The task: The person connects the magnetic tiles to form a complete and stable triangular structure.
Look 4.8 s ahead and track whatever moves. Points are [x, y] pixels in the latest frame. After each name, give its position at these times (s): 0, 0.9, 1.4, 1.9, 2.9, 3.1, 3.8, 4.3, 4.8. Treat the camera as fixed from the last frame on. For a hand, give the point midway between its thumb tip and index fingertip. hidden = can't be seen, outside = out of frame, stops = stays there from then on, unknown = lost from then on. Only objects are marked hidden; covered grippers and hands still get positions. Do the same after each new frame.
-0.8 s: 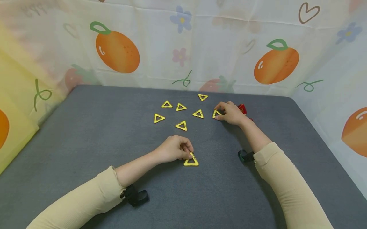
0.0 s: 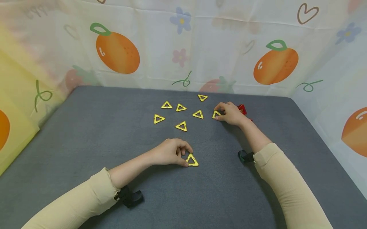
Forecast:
yellow and red triangular magnetic tile: [217, 115] [218, 117] [214, 119] [204, 140] [199, 155] stops
right hand: [211, 114] [214, 115] [210, 118] [201, 136] [196, 153] [194, 154] [190, 160] stops

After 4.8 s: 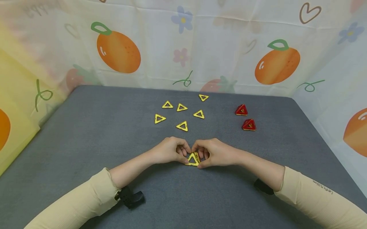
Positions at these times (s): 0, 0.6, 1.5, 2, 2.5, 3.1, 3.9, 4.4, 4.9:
yellow and red triangular magnetic tile: [183, 127] [183, 127] [183, 127] [183, 126] [182, 126] [181, 130] [184, 149] [186, 154] [187, 155]
left hand: [186, 157] [178, 136] [182, 123] [182, 124] [179, 124] [179, 127] [182, 147] [183, 153] [184, 155]

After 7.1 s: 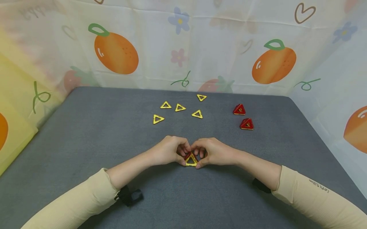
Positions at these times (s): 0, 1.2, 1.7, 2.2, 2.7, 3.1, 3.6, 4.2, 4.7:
yellow and red triangular magnetic tile: [158, 119] [158, 119] [158, 119] [158, 119] [157, 119] [154, 118] [162, 120] [180, 136] [188, 151]
left hand: [185, 158] [152, 117] [151, 117] [153, 118] [153, 118] [148, 116] [160, 119] [176, 133] [185, 148]

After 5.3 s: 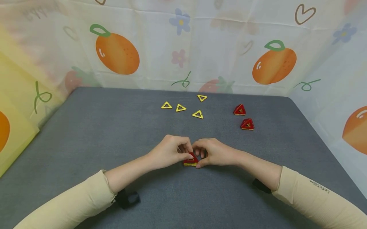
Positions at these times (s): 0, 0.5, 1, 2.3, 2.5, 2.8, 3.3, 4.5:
yellow and red triangular magnetic tile: [191, 158] [192, 159] [192, 158] [191, 159] [191, 159] [191, 158] [199, 135] [226, 107]
left hand: [189, 157] [189, 157] [186, 160] [184, 162] [184, 162] [185, 161] [195, 138] [218, 107]
right hand: [189, 160] [189, 160] [190, 158] [192, 162] [192, 161] [192, 160] [198, 136] [225, 106]

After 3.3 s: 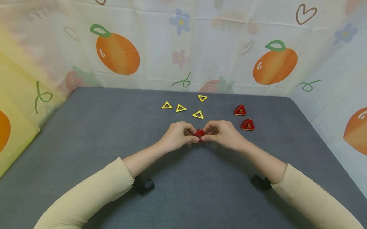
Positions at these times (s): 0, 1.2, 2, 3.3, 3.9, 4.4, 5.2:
yellow and red triangular magnetic tile: [200, 135] [226, 107] [224, 111] stops
left hand: [195, 138] [218, 107] [215, 113] [173, 95] [160, 103] [161, 103] [163, 103]
right hand: [198, 136] [226, 107] [224, 110] [222, 101] [203, 93] [198, 96] [198, 98]

